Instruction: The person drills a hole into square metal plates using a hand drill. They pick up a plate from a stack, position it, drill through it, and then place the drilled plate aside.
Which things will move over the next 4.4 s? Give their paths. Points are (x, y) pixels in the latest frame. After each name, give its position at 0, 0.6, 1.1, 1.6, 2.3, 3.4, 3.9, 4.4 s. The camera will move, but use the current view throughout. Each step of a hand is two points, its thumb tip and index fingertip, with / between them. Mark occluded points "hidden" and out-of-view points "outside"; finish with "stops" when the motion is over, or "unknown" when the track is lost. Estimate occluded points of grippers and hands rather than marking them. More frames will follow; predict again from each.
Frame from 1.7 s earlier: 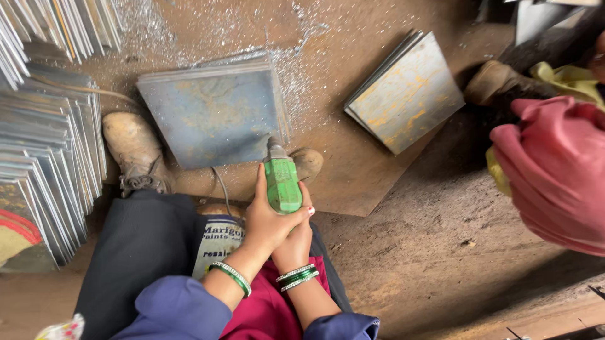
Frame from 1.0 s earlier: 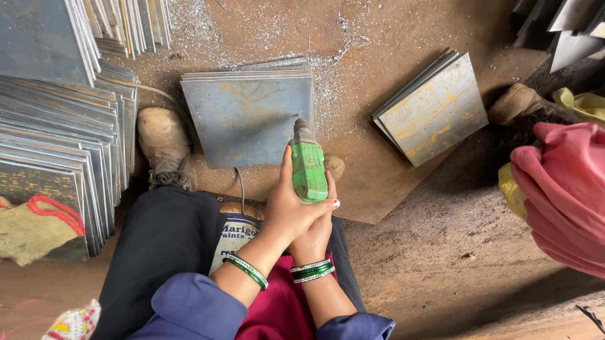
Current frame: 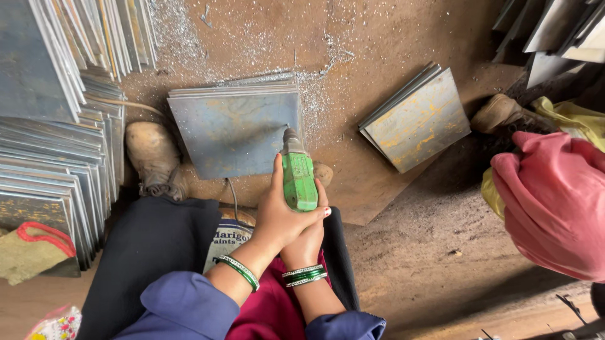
green electric hand drill: (299, 177) (301, 178) (290, 179) (287, 179) (250, 155) (255, 179) (284, 188) (276, 187)
left hand: (326, 212)/(276, 153) (327, 212)/(278, 152) (318, 215)/(271, 156) (317, 216)/(303, 171) (267, 159)/(270, 161) (262, 184)/(255, 162) (315, 226)/(267, 172) (304, 222)/(255, 171)
right hand: (305, 204)/(300, 185) (301, 202)/(298, 183) (283, 207)/(295, 183) (296, 207)/(303, 178) (267, 180)/(269, 156) (272, 224)/(291, 190) (294, 221)/(280, 184) (299, 217)/(256, 175)

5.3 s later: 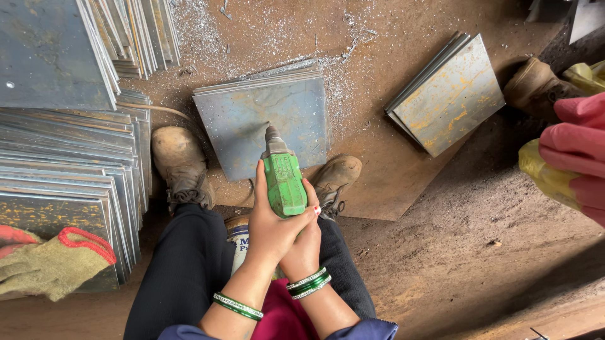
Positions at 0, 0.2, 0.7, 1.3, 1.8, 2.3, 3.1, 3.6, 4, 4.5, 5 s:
green electric hand drill: (284, 178) (283, 175) (280, 173) (282, 174) (284, 180) (288, 198) (289, 200) (289, 198) (287, 195) (289, 197) (293, 193)
left hand: (314, 210)/(258, 161) (316, 207)/(256, 157) (311, 205)/(258, 154) (315, 205)/(256, 155) (317, 210)/(259, 161) (315, 232)/(263, 183) (315, 231)/(265, 181) (316, 229)/(266, 179) (316, 226)/(265, 177) (317, 225)/(266, 177) (322, 221)/(267, 174)
right hand: (298, 207)/(274, 187) (300, 201)/(279, 184) (294, 197)/(287, 174) (294, 197)/(290, 174) (306, 204)/(292, 182) (305, 222)/(290, 204) (306, 221)/(295, 201) (302, 221)/(299, 199) (295, 219)/(299, 196) (274, 228)/(305, 198) (281, 224)/(310, 194)

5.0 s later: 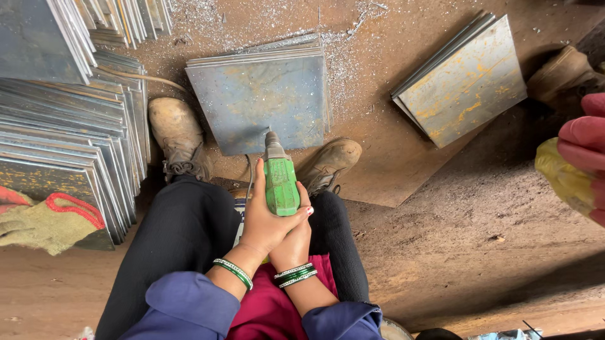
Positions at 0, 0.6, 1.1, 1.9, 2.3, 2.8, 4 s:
green electric hand drill: (280, 180) (291, 204) (270, 216) (272, 234) (286, 241) (282, 241) (233, 250)
blue-grey square metal plate: (259, 104) (259, 104) (259, 104) (284, 100) (263, 116) (189, 152) outside
left hand: (307, 212)/(255, 159) (281, 206)/(269, 183) (278, 224)/(272, 202) (287, 243)/(260, 218) (300, 256)/(268, 228) (295, 257)/(264, 230) (240, 272)/(231, 240)
right hand: (265, 211)/(298, 182) (274, 237)/(307, 201) (318, 185)/(325, 170) (343, 142)/(347, 130) (321, 159)/(325, 147) (235, 195)/(243, 193) outside

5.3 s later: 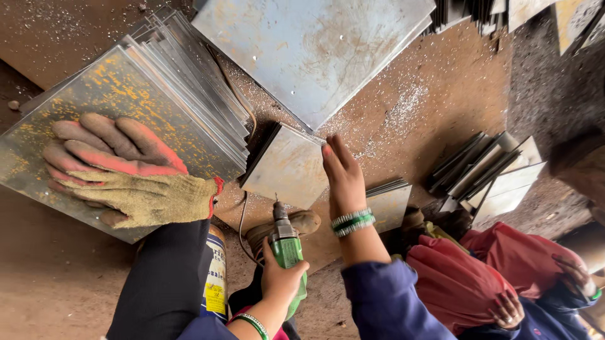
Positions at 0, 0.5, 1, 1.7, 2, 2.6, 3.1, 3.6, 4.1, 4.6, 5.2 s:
green electric hand drill: (286, 250) (296, 256) (369, 308) outside outside outside outside outside outside outside outside
left hand: (304, 265)/(264, 238) (330, 286)/(293, 234) outside/(431, 334) outside outside outside outside outside outside outside outside
right hand: (331, 152)/(333, 143) (288, 277)/(281, 265) (324, 309)/(309, 289) outside outside outside outside outside outside outside outside

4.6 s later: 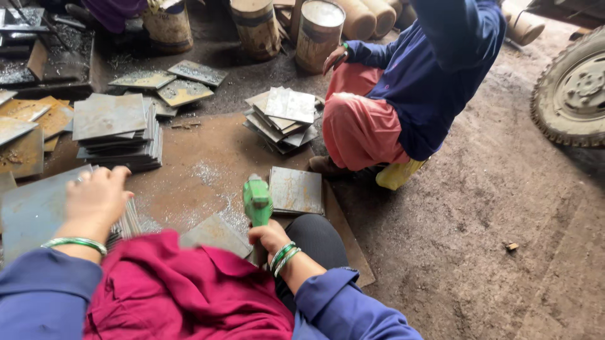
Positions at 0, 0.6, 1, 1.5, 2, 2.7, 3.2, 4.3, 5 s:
green electric hand drill: (257, 201) (162, 257) (147, 253) (147, 244) (194, 208) (286, 171) (279, 186) (309, 144) (318, 147)
left hand: (138, 194)/(127, 178) (124, 204)/(143, 213) (133, 219)/(141, 220) (98, 208)/(132, 209) (167, 176)/(180, 177) (262, 258)/(263, 240) (200, 310)/(195, 311) (215, 231)/(209, 238) (226, 230)/(209, 233)
right hand: (250, 236)/(252, 231) (190, 298)/(184, 270) (174, 285)/(168, 260) (175, 276)/(170, 246) (208, 237)/(211, 215) (272, 206)/(278, 191) (265, 213)/(269, 204) (295, 175)/(301, 161) (300, 173)/(308, 161)

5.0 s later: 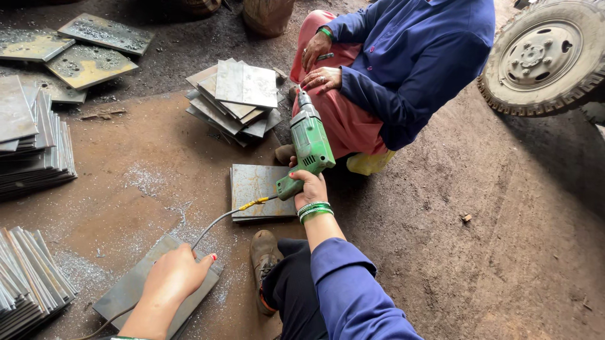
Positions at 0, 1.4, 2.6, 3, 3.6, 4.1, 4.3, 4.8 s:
green electric hand drill: (310, 142) (297, 145) (211, 246) (218, 227) (190, 249) (204, 235) (198, 237) (263, 153)
left hand: (212, 258)/(190, 263) (211, 264)/(182, 260) (239, 320)/(240, 312) (212, 241)/(188, 243) (147, 211)/(159, 212) (143, 207)/(175, 208) (155, 204)/(180, 208) (151, 194)/(158, 192)
right hand: (293, 175)/(298, 159) (283, 181)/(286, 165) (237, 259)/(232, 238) (243, 250)/(243, 231) (210, 277)/(209, 246) (219, 281)/(212, 252) (213, 284)/(207, 255) (254, 199)/(258, 178)

